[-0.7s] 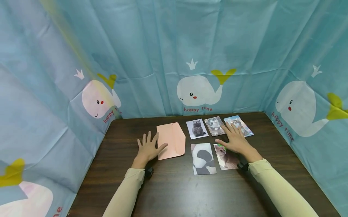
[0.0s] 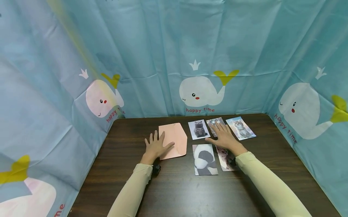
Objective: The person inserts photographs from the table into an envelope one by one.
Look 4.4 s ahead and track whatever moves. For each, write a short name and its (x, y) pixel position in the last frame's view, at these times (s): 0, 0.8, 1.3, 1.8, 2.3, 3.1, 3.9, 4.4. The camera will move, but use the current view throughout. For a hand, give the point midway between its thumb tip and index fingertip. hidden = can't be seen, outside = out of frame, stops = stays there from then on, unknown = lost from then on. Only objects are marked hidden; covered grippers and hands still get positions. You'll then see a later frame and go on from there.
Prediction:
dark gray cat photo: (199, 130) (199, 130) (199, 130) (198, 129) (198, 130) (196, 130) (195, 125) (190, 128)
right hand: (206, 132) (202, 133) (202, 137) (202, 137) (202, 136) (202, 133) (201, 130) (196, 131)

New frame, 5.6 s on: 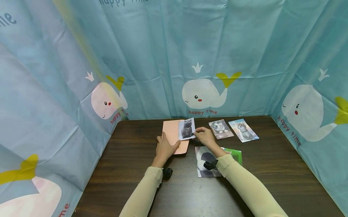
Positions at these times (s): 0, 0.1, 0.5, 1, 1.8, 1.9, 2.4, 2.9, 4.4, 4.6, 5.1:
dark gray cat photo: (187, 129) (187, 129) (185, 129) (182, 129) (182, 130) (182, 130) (180, 130) stops
right hand: (192, 133) (192, 133) (189, 133) (187, 133) (183, 134) (182, 135) (179, 135) (177, 135) (195, 134) (200, 132) (214, 130)

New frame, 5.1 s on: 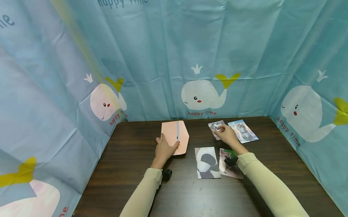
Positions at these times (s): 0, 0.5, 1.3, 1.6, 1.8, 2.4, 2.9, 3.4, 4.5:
gray and white kitten photo: (219, 130) (219, 130) (220, 130) (219, 129) (219, 130) (213, 131) (206, 129) (200, 129) (188, 130)
right hand: (214, 131) (224, 133) (223, 138) (224, 135) (224, 135) (220, 134) (212, 132) (206, 131) (194, 132)

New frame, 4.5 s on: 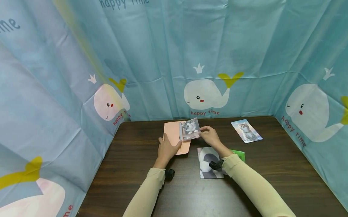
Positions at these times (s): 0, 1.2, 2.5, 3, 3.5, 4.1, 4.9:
gray and white kitten photo: (190, 130) (187, 130) (184, 131) (183, 131) stops
right hand: (196, 132) (192, 133) (185, 134) (184, 134) (181, 134) (180, 134) (178, 134)

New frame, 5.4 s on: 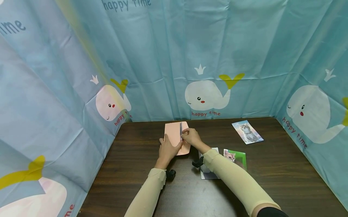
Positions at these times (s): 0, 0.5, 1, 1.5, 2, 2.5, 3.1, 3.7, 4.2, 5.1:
pastel blue kitten photo: (247, 132) (247, 132) (247, 132) (247, 132) (247, 132) (247, 132) (247, 132) (247, 132) (248, 132) (238, 131)
right hand: (178, 135) (181, 135) (189, 136) (201, 135) (215, 135) (230, 134) (248, 133) (251, 139) (253, 140) (246, 137)

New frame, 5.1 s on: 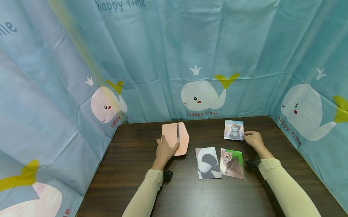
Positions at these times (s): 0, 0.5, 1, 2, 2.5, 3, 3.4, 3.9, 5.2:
pastel blue kitten photo: (234, 130) (225, 129) (219, 129) (209, 129) (204, 129) (198, 130) (193, 132) (188, 132) (182, 133)
right hand: (242, 136) (232, 135) (226, 134) (215, 133) (210, 133) (204, 134) (199, 136) (194, 136) (185, 137)

